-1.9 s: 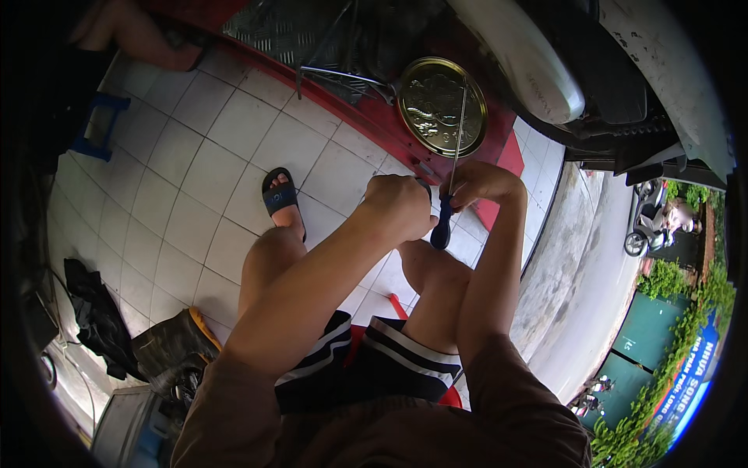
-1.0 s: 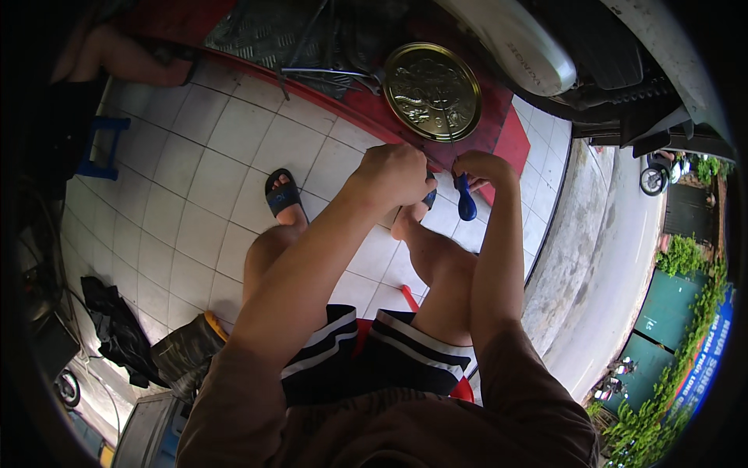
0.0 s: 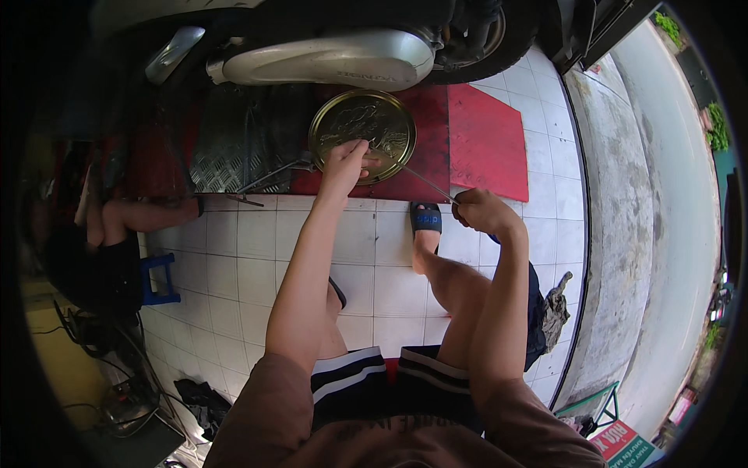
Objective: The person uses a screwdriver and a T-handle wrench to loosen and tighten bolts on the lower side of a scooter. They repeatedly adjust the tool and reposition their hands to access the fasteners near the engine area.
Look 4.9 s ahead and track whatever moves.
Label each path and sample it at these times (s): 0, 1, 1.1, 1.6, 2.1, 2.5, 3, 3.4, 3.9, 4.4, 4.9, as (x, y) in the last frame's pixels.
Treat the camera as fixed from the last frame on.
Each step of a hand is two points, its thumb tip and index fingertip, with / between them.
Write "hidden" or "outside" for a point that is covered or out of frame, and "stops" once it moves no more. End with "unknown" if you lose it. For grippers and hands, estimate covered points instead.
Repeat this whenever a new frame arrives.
blue-handled screwdriver: (450, 198) (468, 102) (466, 98) (471, 89) (479, 90) (481, 88) (487, 103) (481, 56) (502, 34) (480, 50) (487, 44)
left hand: (367, 142)/(366, 139) (459, 208)/(444, 171) (458, 206)/(443, 170) (455, 203)/(449, 171) (460, 204)/(456, 173) (459, 204)/(455, 172) (461, 229)/(453, 208) (481, 247)/(456, 158) (478, 194)/(440, 174) (433, 139)/(455, 198) (496, 184)/(420, 200)
right hand: (462, 208)/(461, 215) (467, 129)/(473, 78) (466, 126)/(473, 74) (467, 120)/(476, 69) (475, 120)/(483, 68) (476, 119)/(484, 67) (487, 109)/(486, 66) (515, 52)/(479, 6) (530, 99)/(428, 12) (491, 94)/(400, 39) (485, 75)/(421, 49)

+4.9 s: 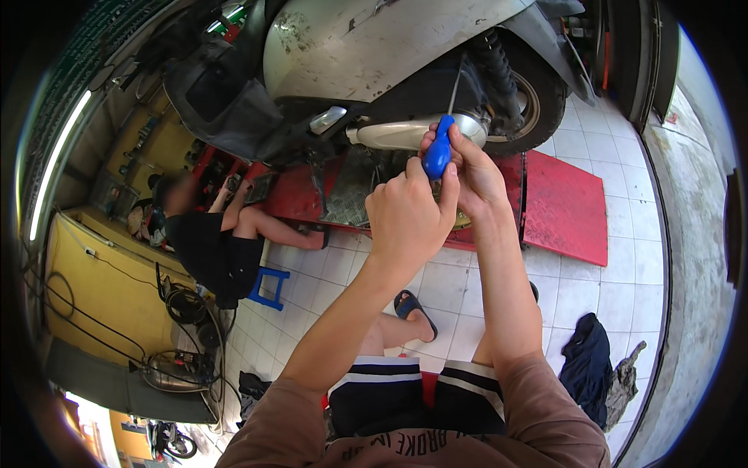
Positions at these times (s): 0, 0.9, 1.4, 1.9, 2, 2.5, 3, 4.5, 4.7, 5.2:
left hand: (455, 171)/(428, 185) (464, 170)/(435, 180) (435, 167)/(433, 189) (414, 156)/(443, 191) (411, 155)/(447, 200) (436, 160)/(446, 185) (441, 163)/(429, 197) (433, 160)/(429, 185) (406, 152)/(420, 184) (439, 168)/(410, 148)
right hand: (458, 128)/(435, 122) (466, 120)/(446, 119) (455, 130)/(431, 122) (453, 135)/(424, 108) (453, 135)/(428, 112) (458, 130)/(432, 123) (457, 129)/(436, 132) (450, 135)/(432, 136) (449, 133)/(431, 130) (445, 134)/(428, 135)

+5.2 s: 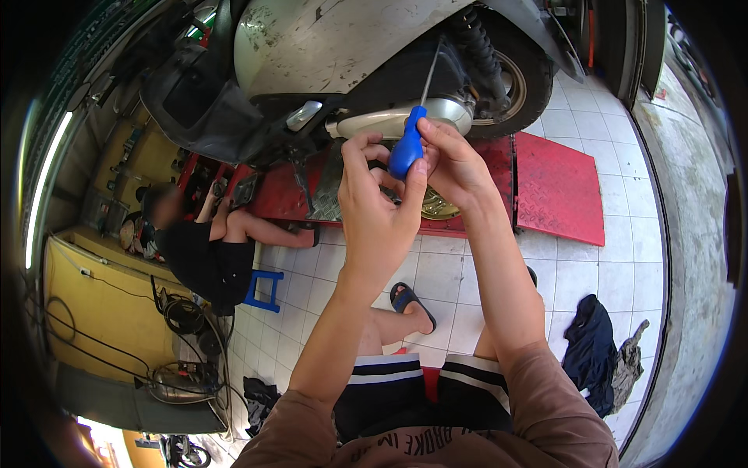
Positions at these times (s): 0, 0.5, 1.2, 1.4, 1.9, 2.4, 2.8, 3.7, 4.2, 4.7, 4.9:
blue-handled screwdriver: (422, 105) (426, 108) (427, 102) (434, 101) (431, 105) (428, 104) (425, 104) (455, 129) (462, 123) (480, 133) (499, 153)
left hand: (418, 159)/(386, 139) (430, 165)/(407, 135) (432, 169)/(405, 138) (434, 171)/(403, 141) (442, 164)/(413, 126) (444, 155)/(413, 151) (435, 141)/(416, 161) (470, 70)/(441, 45) (462, 67)/(442, 43) (461, 69)/(446, 55) (453, 104)/(444, 99)
right hand: (424, 120)/(405, 123) (429, 115)/(408, 118) (439, 111)/(410, 110) (441, 110)/(417, 122) (442, 111)/(416, 115) (441, 107)/(414, 117) (440, 106)/(411, 115) (434, 130)/(447, 148) (450, 121)/(449, 129) (474, 132)/(475, 146) (498, 158)/(501, 171)

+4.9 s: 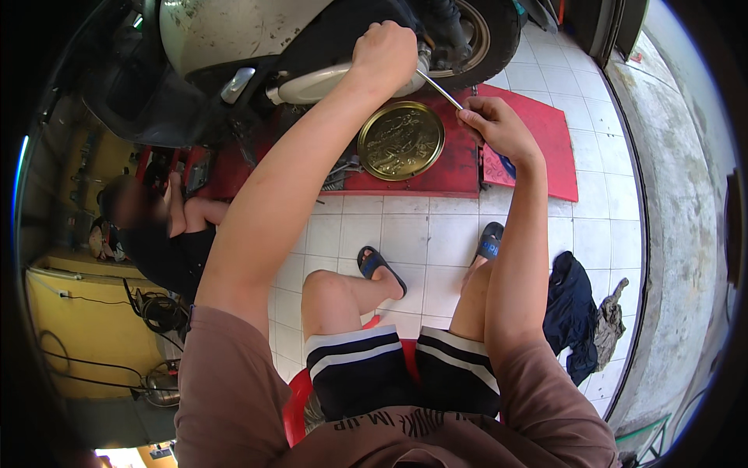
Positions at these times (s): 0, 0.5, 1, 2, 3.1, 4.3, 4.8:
blue-handled screwdriver: (458, 106) (459, 141) (400, 161) (391, 123) (469, 139) (444, 164) (446, 168)
left hand: (402, 54)/(392, 50) (395, 197)/(390, 199) (423, 219)/(410, 200) (413, 190)/(406, 190) (405, 219)/(409, 216) (414, 225)/(412, 225) (408, 231)/(412, 226)
right hand: (457, 112)/(462, 126) (464, 145)/(468, 151) (406, 173)/(409, 174) (387, 129)/(392, 136) (467, 149)/(465, 134) (431, 158)/(433, 155) (343, 173)/(332, 164)

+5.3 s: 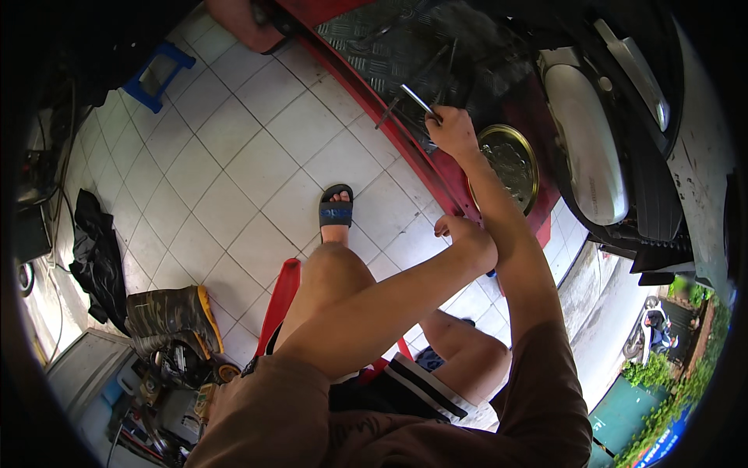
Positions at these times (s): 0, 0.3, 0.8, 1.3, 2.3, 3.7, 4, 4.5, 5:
steel T-handle wrench: (442, 119) (520, 123) (554, 262) (564, 277) (545, 226) (577, 272) (579, 272) (585, 282) (590, 286)
left hand: (469, 263)/(462, 245) (470, 239)/(466, 234) (463, 239)/(451, 226) (483, 194)/(485, 186) (534, 220)/(534, 226) (519, 326)/(528, 275) (519, 325)/(533, 281) (520, 330)/(525, 307) (531, 334)/(512, 325)
right hand: (430, 118)/(429, 107) (534, 123)/(531, 136) (571, 265)/(558, 281) (581, 283)/(563, 294) (541, 267)/(525, 253) (567, 267)/(554, 285) unknown

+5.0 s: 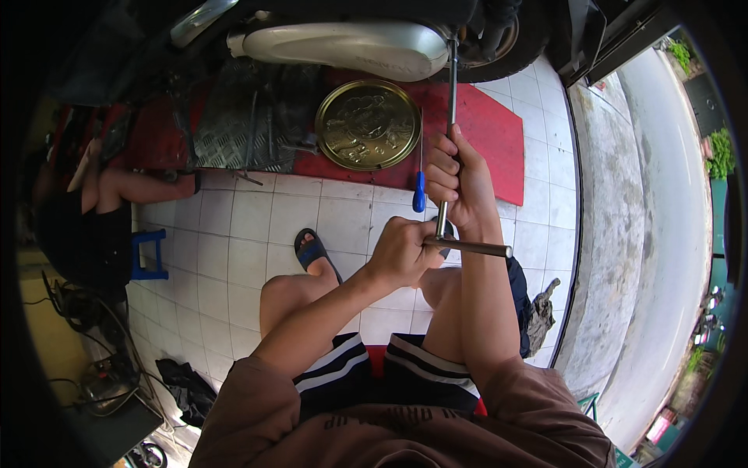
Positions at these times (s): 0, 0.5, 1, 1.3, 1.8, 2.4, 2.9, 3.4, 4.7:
steel T-handle wrench: (451, 138) (430, 143) (435, 140) (435, 144) (446, 147) (446, 147) (444, 149) (439, 151) (477, 146)
left hand: (452, 242)/(424, 248) (428, 221)/(486, 211) (427, 272)/(408, 218) (429, 253)/(388, 196) (468, 253)/(466, 235) (442, 264)/(390, 214) (450, 275)/(412, 218) (456, 281)/(410, 220) (433, 59)/(428, 43)
right hand: (459, 125)/(454, 153) (418, 191)/(406, 197) (441, 156)/(423, 173) (429, 147)/(417, 164) (429, 192)/(414, 201) (436, 164)/(419, 177) (436, 156)/(420, 170) (425, 152)/(412, 165) (474, 152)/(476, 180)

